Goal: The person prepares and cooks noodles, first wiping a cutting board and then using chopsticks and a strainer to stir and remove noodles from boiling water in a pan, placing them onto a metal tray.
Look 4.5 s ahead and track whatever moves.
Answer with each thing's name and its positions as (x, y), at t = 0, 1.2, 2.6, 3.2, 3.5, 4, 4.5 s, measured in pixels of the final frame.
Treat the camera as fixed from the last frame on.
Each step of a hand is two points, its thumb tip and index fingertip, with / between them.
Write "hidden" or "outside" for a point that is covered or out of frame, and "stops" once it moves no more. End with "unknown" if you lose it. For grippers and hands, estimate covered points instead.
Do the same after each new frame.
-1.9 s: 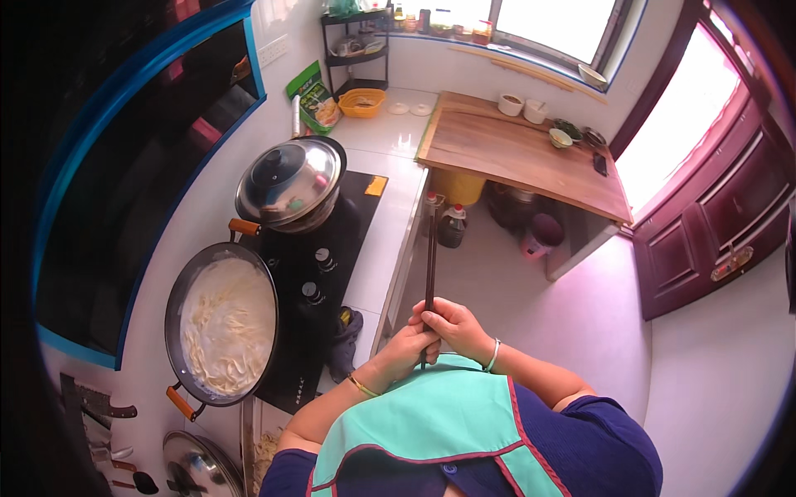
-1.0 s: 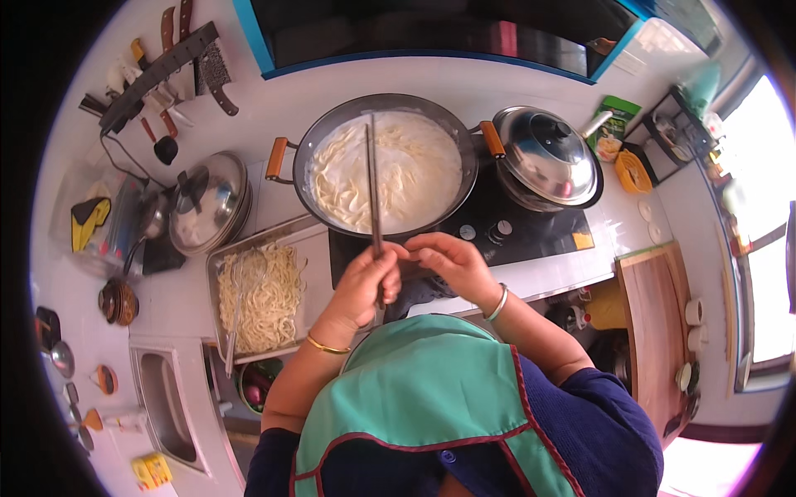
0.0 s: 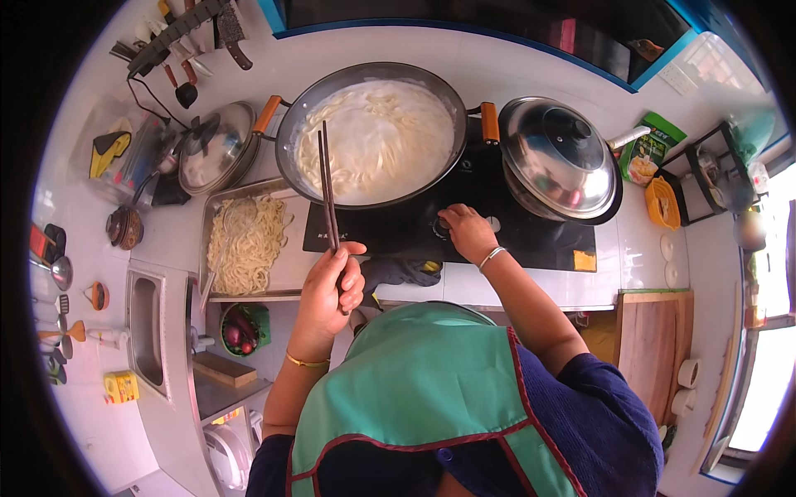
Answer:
pair of long dark chopsticks: (330, 205) (319, 208) (266, 232) (247, 217) (236, 210) (252, 217) (238, 219)
wire strainer with metal handle: (219, 255) (219, 255) (216, 240) (178, 241) (164, 238) (168, 235) (167, 228)
batch of pale flat noodles: (247, 245) (247, 245) (247, 245) (200, 239) (187, 241) (193, 252) (192, 243)
left hand: (339, 250)/(359, 250) (320, 229)/(345, 232) (218, 284)/(215, 284) (188, 296)/(190, 297) (175, 290)/(178, 289) (180, 289)/(183, 288) (178, 289)/(183, 284)
right hand: (453, 228)/(443, 215) (406, 245)/(413, 230) (278, 212)/(277, 215) (266, 206)/(257, 211) (251, 185)/(245, 192) (264, 195)/(261, 201) (244, 200)/(243, 207)

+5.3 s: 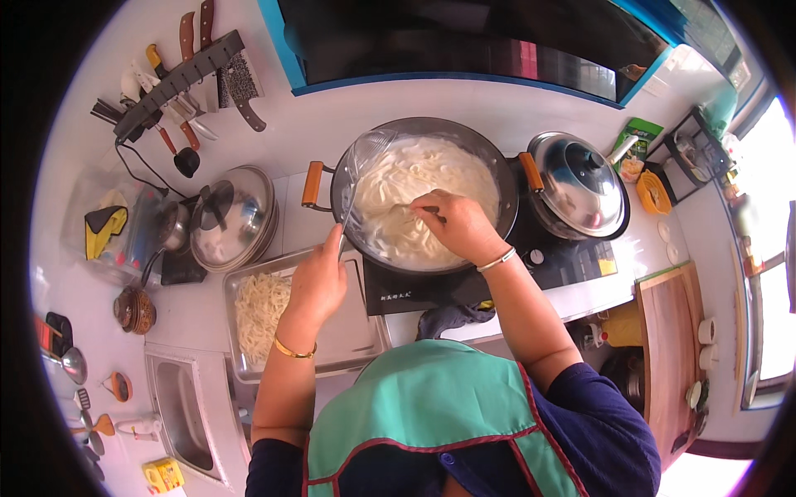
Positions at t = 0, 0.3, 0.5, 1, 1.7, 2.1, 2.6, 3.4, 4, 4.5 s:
pair of long dark chopsticks: (423, 210) (486, 177) (512, 158) (540, 165) (466, 200) (495, 189) (423, 152) (439, 149) (447, 149) (483, 37)
wire strainer with metal handle: (350, 203) (359, 216) (364, 232) (373, 226) (374, 228) (378, 227) (375, 228) (380, 230) (409, 233) (392, 192)
batch of pale flat noodles: (417, 193) (432, 202) (436, 201) (433, 191) (421, 189) (422, 184) (402, 180) (404, 179) (432, 179) (454, 117)
left hand: (336, 265)/(335, 227) (349, 273)/(343, 238) (357, 276)/(348, 249) (365, 260)/(367, 241) (366, 260)/(373, 242) (371, 259)/(378, 243) (364, 253)/(375, 253) (380, 259)/(383, 264) (407, 277)/(419, 269) (361, 233)/(394, 234)
right hand: (420, 216)/(418, 211) (500, 168)/(498, 173) (515, 143)/(512, 147) (535, 149)/(527, 159) (489, 188)/(478, 182) (503, 179)/(496, 181) (449, 138)/(439, 142) (456, 133)/(447, 139) (456, 129)/(451, 143) (484, 4)/(482, 30)

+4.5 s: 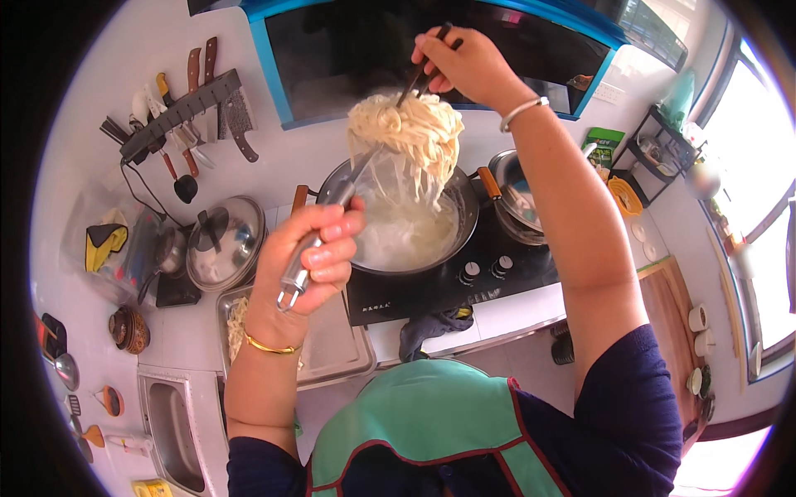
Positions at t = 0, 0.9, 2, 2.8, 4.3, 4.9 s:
pair of long dark chopsticks: (422, 68) (409, 39) (412, 36) (414, 48) (323, 312) (463, 194)
wire strainer with metal handle: (352, 178) hidden (317, 163) (325, 181) (260, 344) (316, 231)
batch of pale flat noodles: (407, 134) (398, 109) (401, 109) (401, 125) (321, 331) (321, 331)
right hand: (419, 44)/(422, 63) outside/(411, 30) outside/(414, 24) (399, 21)/(411, 47) (337, 308)/(337, 307) (468, 183)/(462, 186)

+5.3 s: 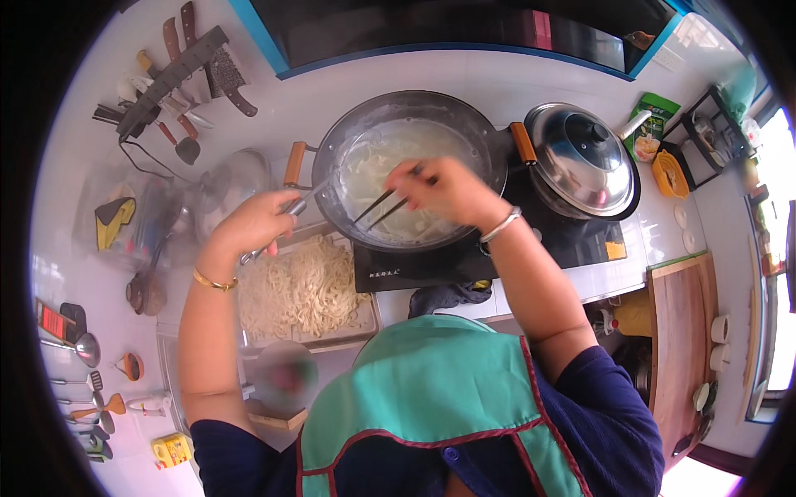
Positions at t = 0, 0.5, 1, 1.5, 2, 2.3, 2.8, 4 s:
pair of long dark chopsticks: (388, 201) (439, 157) (461, 137) (433, 191) (475, 134) (517, 138) (546, 150) (533, 150)
wire strainer with metal handle: (313, 193) (320, 207) (344, 195) (388, 178) (386, 181) (411, 177) (390, 185) (386, 190)
left hand: (291, 221)/(299, 200) (299, 224)/(307, 218) (325, 213)/(332, 213) (365, 197)/(376, 200) (374, 213)/(375, 211) (404, 209)/(406, 218) (372, 223)/(367, 229) (386, 220)/(390, 230)
right hand: (406, 179)/(402, 184) (440, 154)/(443, 159) (465, 115)/(463, 121) (445, 177)/(438, 182) (491, 131)/(485, 129) (540, 134)/(531, 133) (573, 152)/(563, 149) (566, 154)/(554, 152)

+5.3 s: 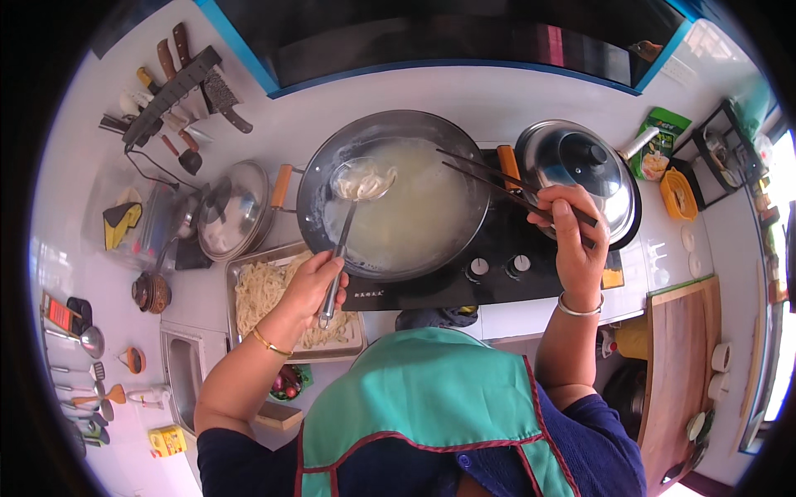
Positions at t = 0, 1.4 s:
wire strainer with metal handle: (348, 224) (363, 289)
left hand: (341, 259)/(344, 266) (345, 311)/(370, 317)

